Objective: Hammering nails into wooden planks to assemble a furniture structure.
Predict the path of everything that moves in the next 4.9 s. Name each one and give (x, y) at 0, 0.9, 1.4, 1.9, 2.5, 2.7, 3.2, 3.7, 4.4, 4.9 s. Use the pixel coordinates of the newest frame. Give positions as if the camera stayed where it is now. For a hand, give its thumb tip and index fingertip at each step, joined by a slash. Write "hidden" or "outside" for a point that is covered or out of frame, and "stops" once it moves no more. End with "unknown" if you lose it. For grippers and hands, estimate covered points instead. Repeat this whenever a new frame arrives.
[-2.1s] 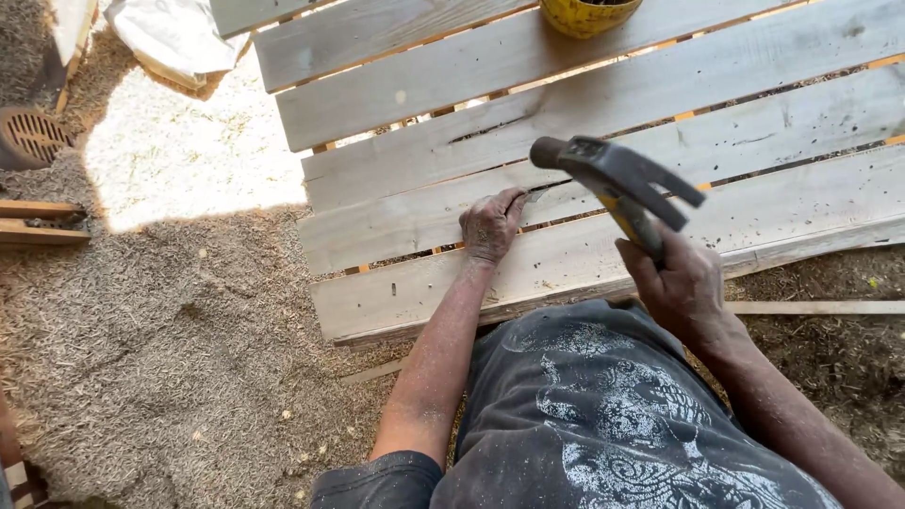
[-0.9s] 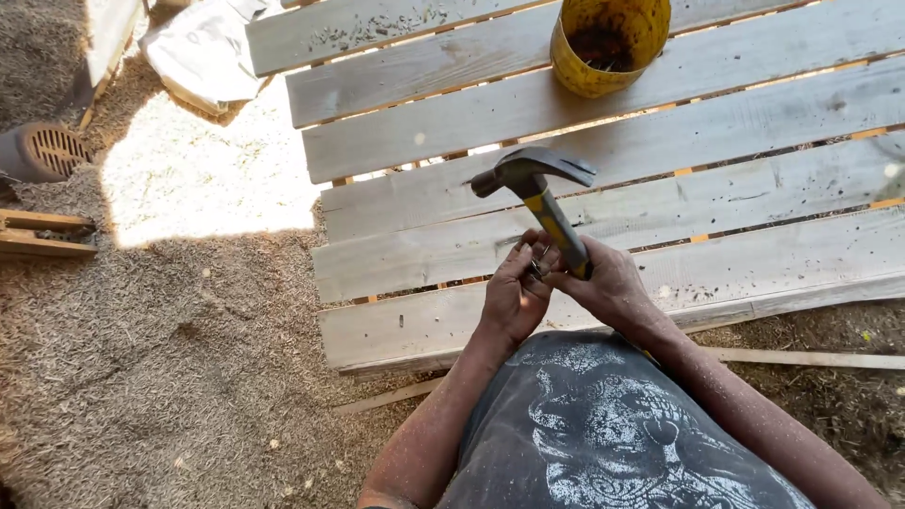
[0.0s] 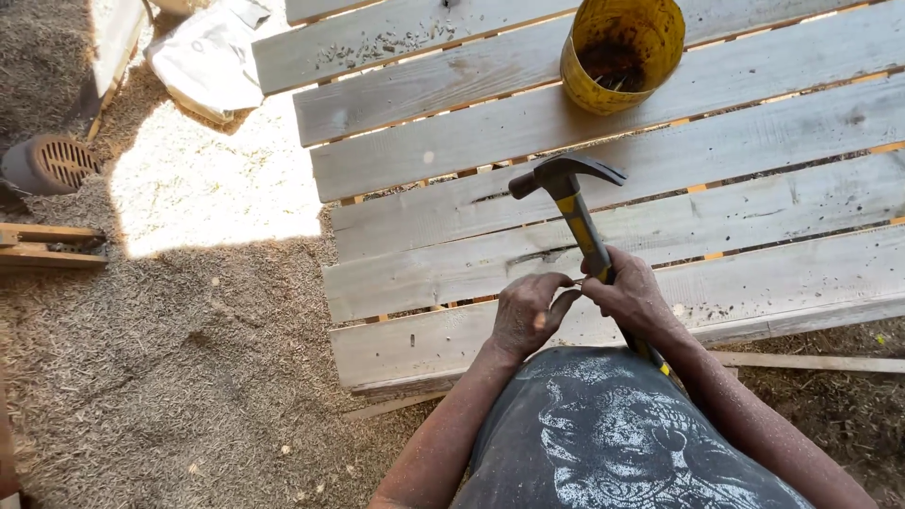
claw hammer with black and yellow handle: (583, 229) (598, 215) (565, 221) (574, 213) (574, 221) (562, 219) (569, 205) (589, 190) (544, 140) (591, 164)
handful of nails: (573, 284) hidden hidden hidden (531, 254) (545, 265) (546, 255) hidden hidden (467, 183)
left hand: (575, 295)/(569, 285) (525, 194)/(521, 190) (519, 199)/(521, 195) (520, 196)/(519, 191) (511, 235)/(527, 216) (529, 246)/(546, 226) (540, 250)/(543, 248) (492, 124)/(489, 124) (499, 133)/(495, 131) (434, 161)/(461, 142)
right hand: (584, 285)/(588, 276) (591, 249)/(595, 255) (590, 256)/(600, 257) (587, 255)/(598, 255) (561, 270)/(577, 256) (551, 272)/(561, 253) (554, 247)/(568, 243) (587, 215)/(583, 225) (549, 167)/(563, 169) (587, 188)/(591, 192)

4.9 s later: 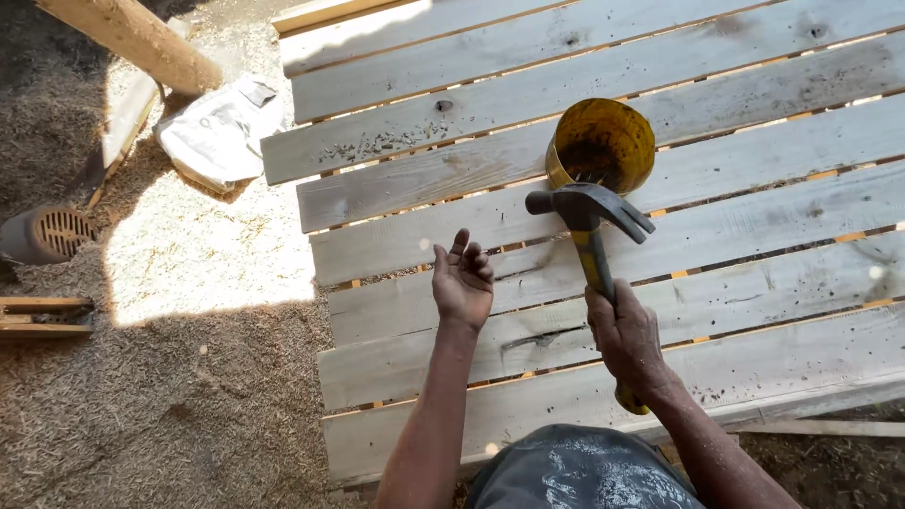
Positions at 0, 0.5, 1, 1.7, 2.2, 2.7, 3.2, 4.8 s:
claw hammer with black and yellow handle: (594, 262) (550, 267) (568, 255) (581, 256) (532, 167) (596, 187) (713, 324) (787, 319)
handful of nails: (471, 264) (521, 301) (538, 298) hidden hidden hidden hidden (572, 116)
left hand: (439, 242)/(466, 226) (480, 275)/(522, 249) (512, 295)/(529, 284) (480, 142)/(476, 139) (482, 147)/(479, 145) (470, 163)/(459, 155) (463, 201)/(453, 197) (586, 101)/(576, 103)
right hand: (591, 285)/(594, 287) (538, 313)/(552, 294) (550, 293)/(562, 284) (579, 307)/(574, 284) (541, 207)/(548, 204) (598, 244)/(601, 237) (709, 371)/(712, 373) (768, 358)/(776, 367)

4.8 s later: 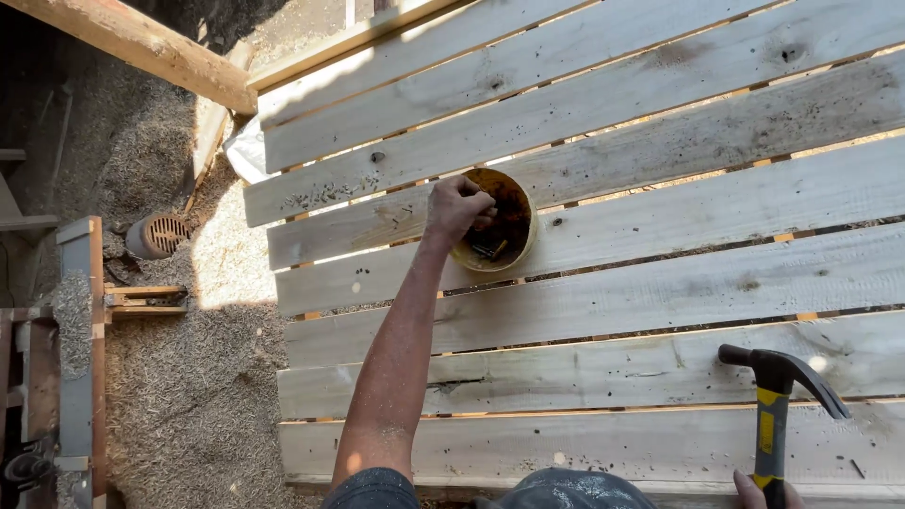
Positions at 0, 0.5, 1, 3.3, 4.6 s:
claw hammer with black and yellow handle: (771, 424) (786, 418) (803, 410) (634, 402) (424, 195)
handful of nails: (478, 209) (460, 224) (422, 367) hidden (407, 243)
left hand: (490, 196)/(485, 196) (454, 223)/(457, 210) (418, 351)/(415, 348) (414, 181)/(413, 179) (392, 235)/(392, 218)

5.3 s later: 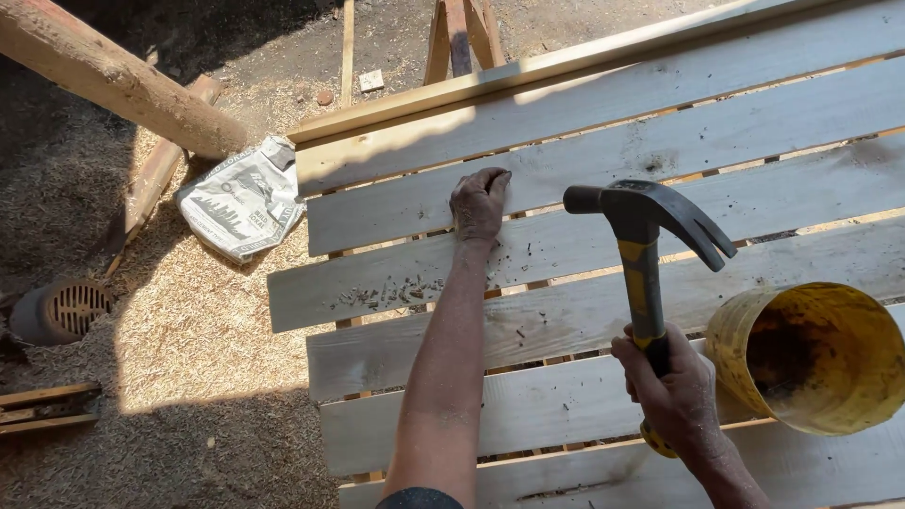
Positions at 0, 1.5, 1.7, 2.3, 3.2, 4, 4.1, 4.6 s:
claw hammer with black and yellow handle: (643, 283) outside outside outside outside outside outside outside
left hand: (506, 176)/(502, 173) (376, 319)/(401, 311) outside outside outside outside outside outside
right hand: (616, 348)/(627, 337) outside outside outside outside outside outside outside

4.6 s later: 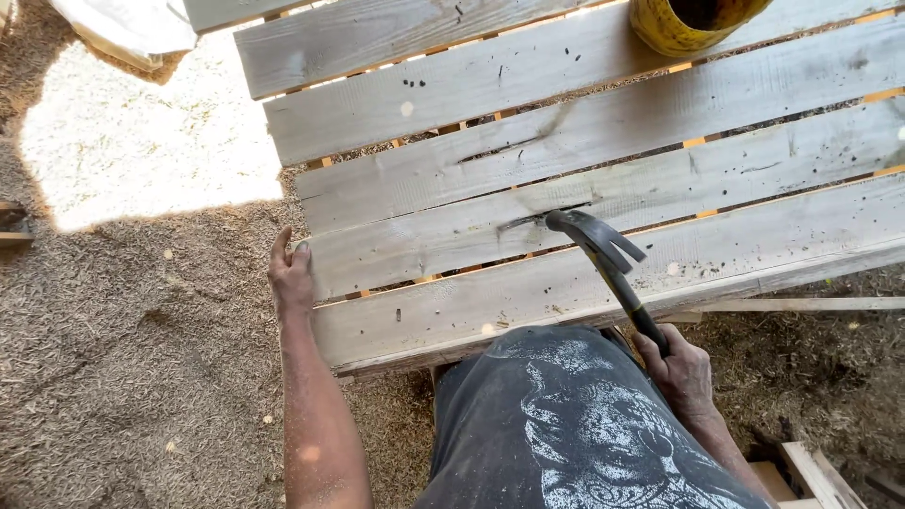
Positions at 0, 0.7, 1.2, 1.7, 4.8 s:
claw hammer with black and yellow handle: (619, 283) (647, 289) (693, 288) (636, 284) (251, 253)
left hand: (301, 243)/(293, 232) (294, 206)/(311, 241) (297, 205)/(316, 234) (290, 206)/(309, 240) outside/(111, 340)
right hand: (641, 337)/(652, 337) (650, 338)/(653, 325) (656, 332)/(646, 327) (639, 320)/(642, 319) (232, 324)/(236, 304)

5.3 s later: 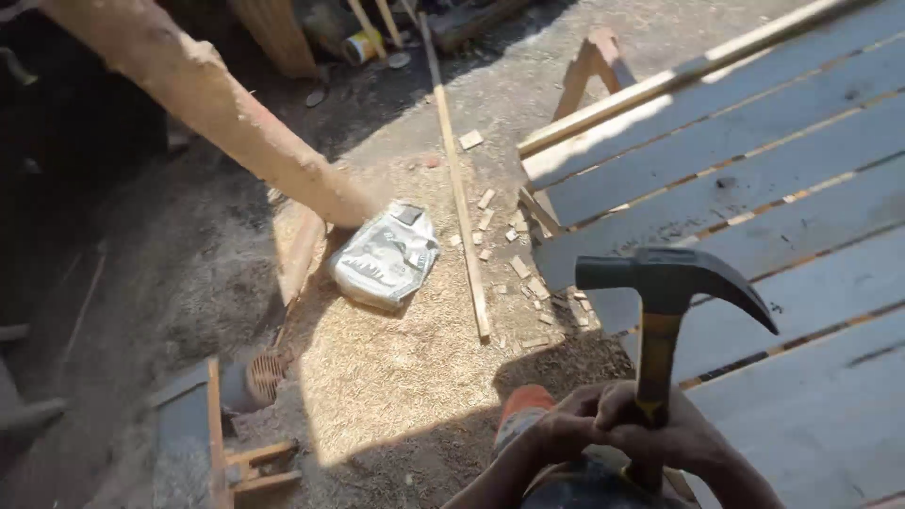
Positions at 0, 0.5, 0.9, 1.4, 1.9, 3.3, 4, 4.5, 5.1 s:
claw hammer with black and yellow handle: (658, 346) (714, 422) outside (715, 461) (719, 395) (648, 267) (671, 214) (659, 200) (632, 214)
pale wooden plank: (735, 148) (735, 148) (599, 156) (632, 129) (626, 192) (612, 175) (610, 168) (596, 169) (585, 167)
left hand: (604, 434)/(643, 404) (489, 277)/(487, 268) (479, 248)/(479, 252) (496, 267)/(500, 276) (520, 265)/(524, 270) (493, 267)/(494, 272) (489, 264)/(492, 269) (486, 264)/(489, 268) (471, 269)/(474, 271)
right hand: (613, 438)/(605, 423) (681, 459)/(689, 476) outside (644, 464)/(638, 464) (606, 405)/(615, 400) (607, 316)/(602, 313) (626, 265)/(617, 283) (617, 255)/(617, 269) (600, 268)/(600, 282)

